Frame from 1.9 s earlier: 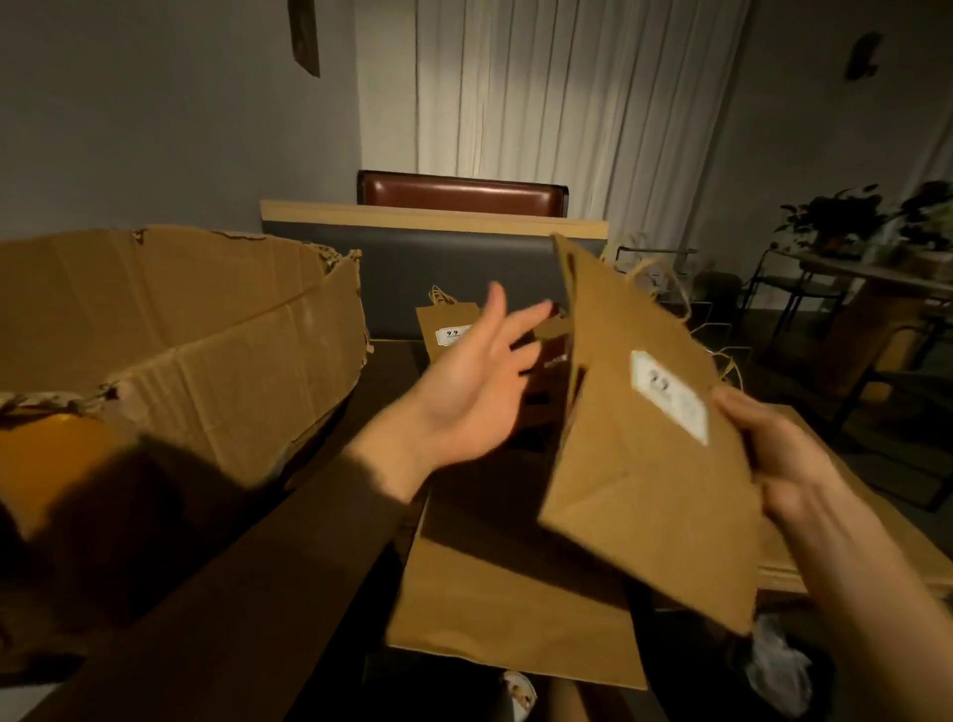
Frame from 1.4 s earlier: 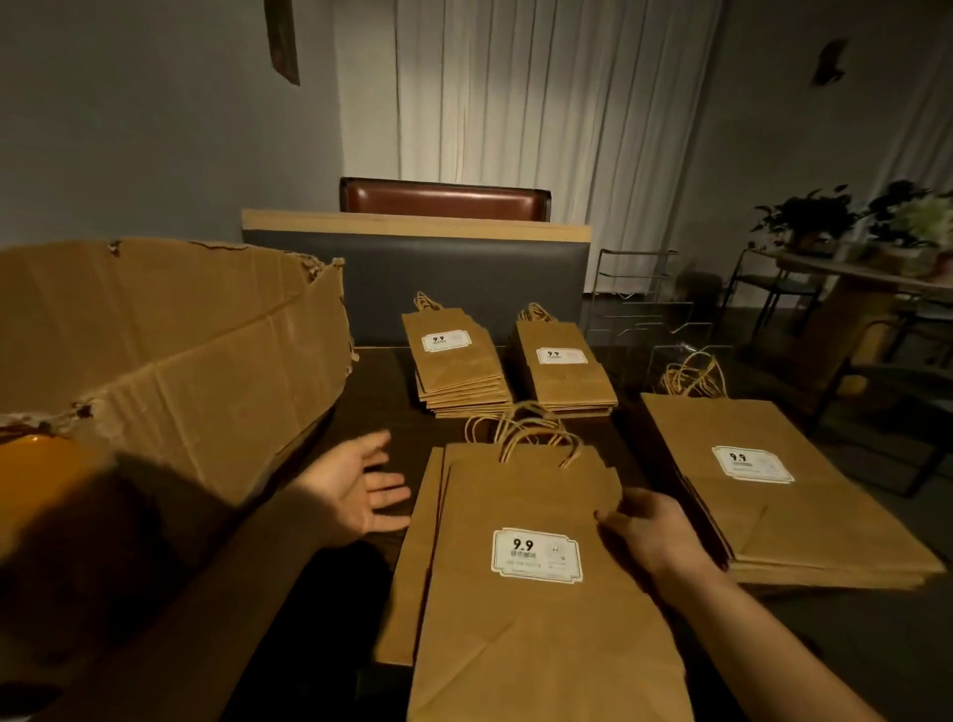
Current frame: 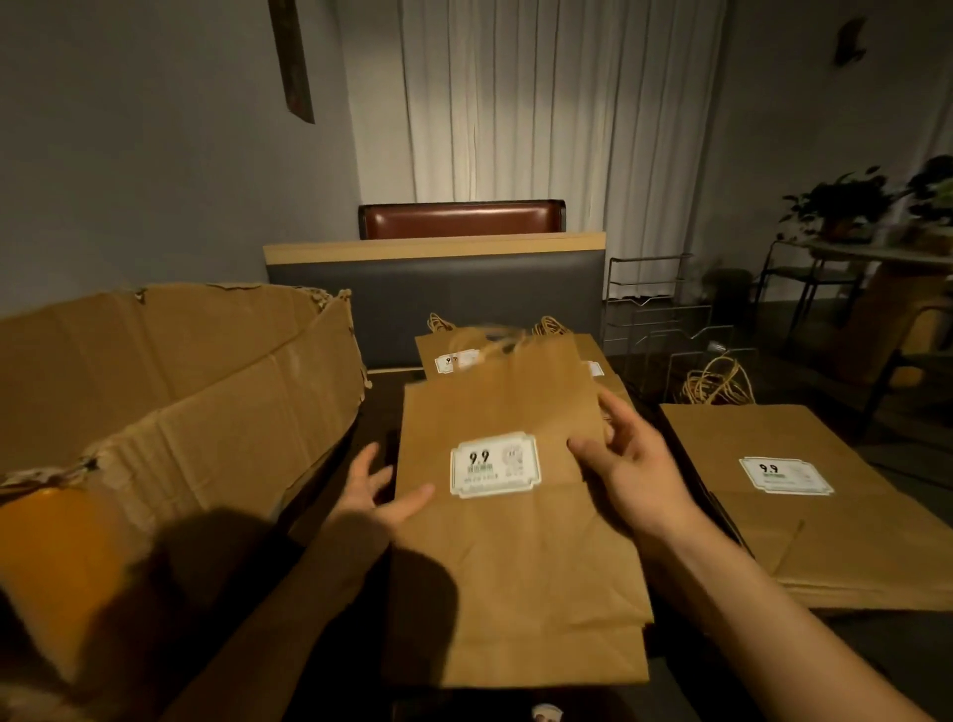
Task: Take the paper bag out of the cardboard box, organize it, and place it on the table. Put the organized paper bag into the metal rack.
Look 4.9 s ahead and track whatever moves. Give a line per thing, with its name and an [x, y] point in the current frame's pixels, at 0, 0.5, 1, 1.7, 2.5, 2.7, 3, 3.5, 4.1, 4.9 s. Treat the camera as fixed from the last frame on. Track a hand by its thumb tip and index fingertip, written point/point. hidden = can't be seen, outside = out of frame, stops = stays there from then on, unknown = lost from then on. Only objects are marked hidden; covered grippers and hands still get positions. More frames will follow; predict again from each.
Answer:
stack of large brown paper bags: [518, 514] [490, 436] [804, 488] [786, 508] [605, 443] [596, 437] [596, 444] [689, 157] [678, 258] [669, 289]
thick stack of large brown paper bags: [804, 503] [804, 503] [800, 562] [796, 609] hidden hidden hidden hidden hidden hidden
left hand: [435, 491]/[396, 440] [442, 516]/[429, 470] [761, 479]/[724, 440] [746, 484]/[736, 476] [588, 487]/[499, 433] [581, 477]/[493, 427] [577, 528]/[510, 461] [625, 254]/[627, 243] [642, 309]/[636, 297] [634, 347]/[630, 323]
right hand: [573, 447]/[576, 394] [568, 473]/[567, 443] [868, 465]/[869, 459] [841, 506]/[850, 505] [654, 516]/[676, 452] [648, 504]/[668, 443] [654, 534]/[663, 456] [717, 244]/[718, 213] [704, 302]/[692, 281] [730, 308]/[704, 315]

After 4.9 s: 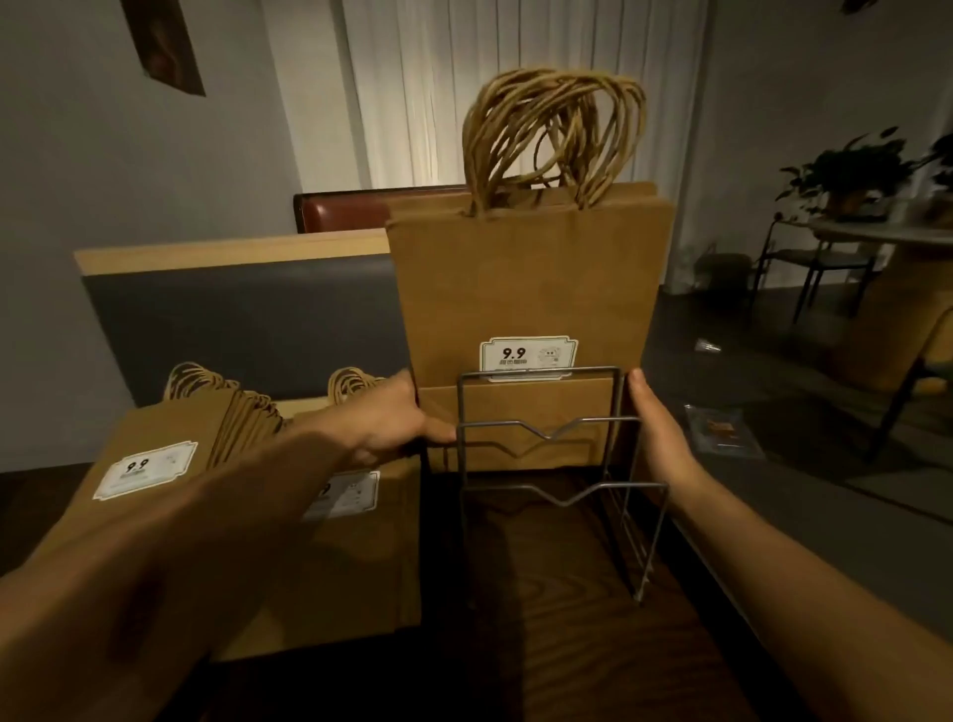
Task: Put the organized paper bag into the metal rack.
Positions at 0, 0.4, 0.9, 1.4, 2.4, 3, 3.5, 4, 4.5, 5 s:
stack of large brown paper bags: [524, 327] [446, 277] stops
stack of small brown paper bags: [335, 536] [335, 536] [340, 519] outside outside [350, 477] [572, 288] [549, 314] [557, 355] [544, 419]
left hand: [456, 438]/[462, 387] [269, 448]/[265, 402] [312, 515]/[323, 519] outside unknown
right hand: [628, 366]/[599, 367] [559, 282]/[521, 239] [353, 494]/[398, 496] outside/[266, 697] outside outside/[394, 544] [597, 385]/[579, 341] [578, 406]/[565, 348] [558, 427]/[562, 413] [588, 432]/[596, 420]

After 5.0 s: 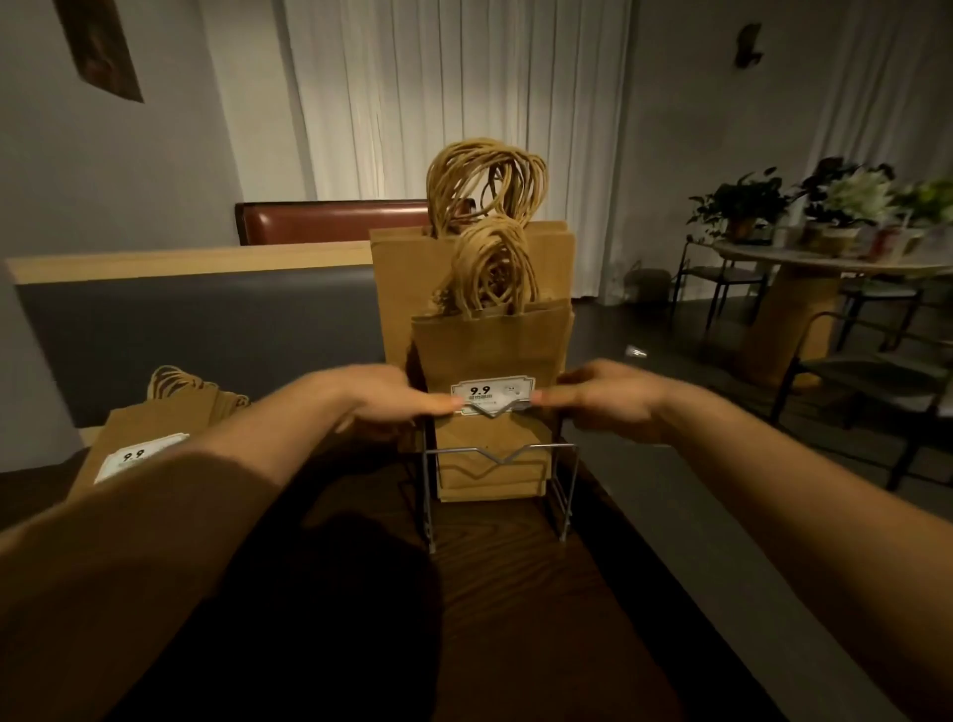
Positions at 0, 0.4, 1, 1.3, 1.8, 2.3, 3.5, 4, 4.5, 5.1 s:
stack of small brown paper bags: [493, 399] [498, 396] [503, 402] [503, 402] [503, 402] [503, 402] [503, 402] [521, 486] [520, 486] [489, 489]
stack of small brown paper bags: [149, 444] [149, 444] [149, 444] [155, 498] [162, 549] [172, 682] [516, 340] [526, 336] [533, 343] [539, 344]
left hand: [479, 391]/[438, 417] [464, 284]/[407, 276] [73, 317]/[64, 307] [112, 496]/[107, 513] [85, 576]/[109, 530] outside [430, 429]/[414, 402] [504, 503]/[516, 488] [505, 475]/[497, 484] [440, 511]/[418, 438]
right hand: [525, 399]/[532, 396] [540, 274]/[528, 290] [237, 195]/[301, 173] [124, 441]/[183, 471] [114, 609]/[242, 514] outside [528, 438]/[524, 373] [530, 431]/[526, 373] stops

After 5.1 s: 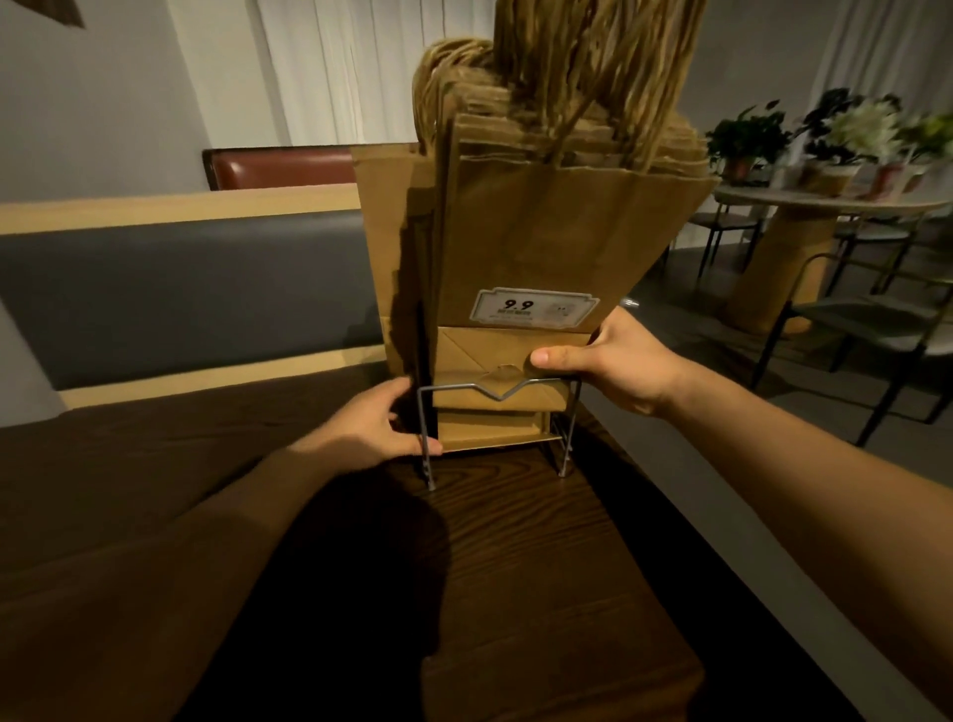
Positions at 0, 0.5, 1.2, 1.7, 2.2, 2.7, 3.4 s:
stack of small brown paper bags: [539, 275] [537, 275] [522, 286] [495, 311] [498, 355] [501, 378] [509, 377]
left hand: [439, 452]/[412, 381] [444, 433]/[421, 389] [403, 404]/[405, 406] [455, 349]/[438, 313] [428, 368]/[423, 333] [470, 329]/[451, 289] [413, 213]/[470, 229]
right hand: [535, 363]/[526, 311] [536, 363]/[523, 309] [526, 372]/[517, 329] [517, 383]/[518, 331] [537, 383]/[535, 338] [549, 359]/[546, 366] [624, 183]/[551, 237]

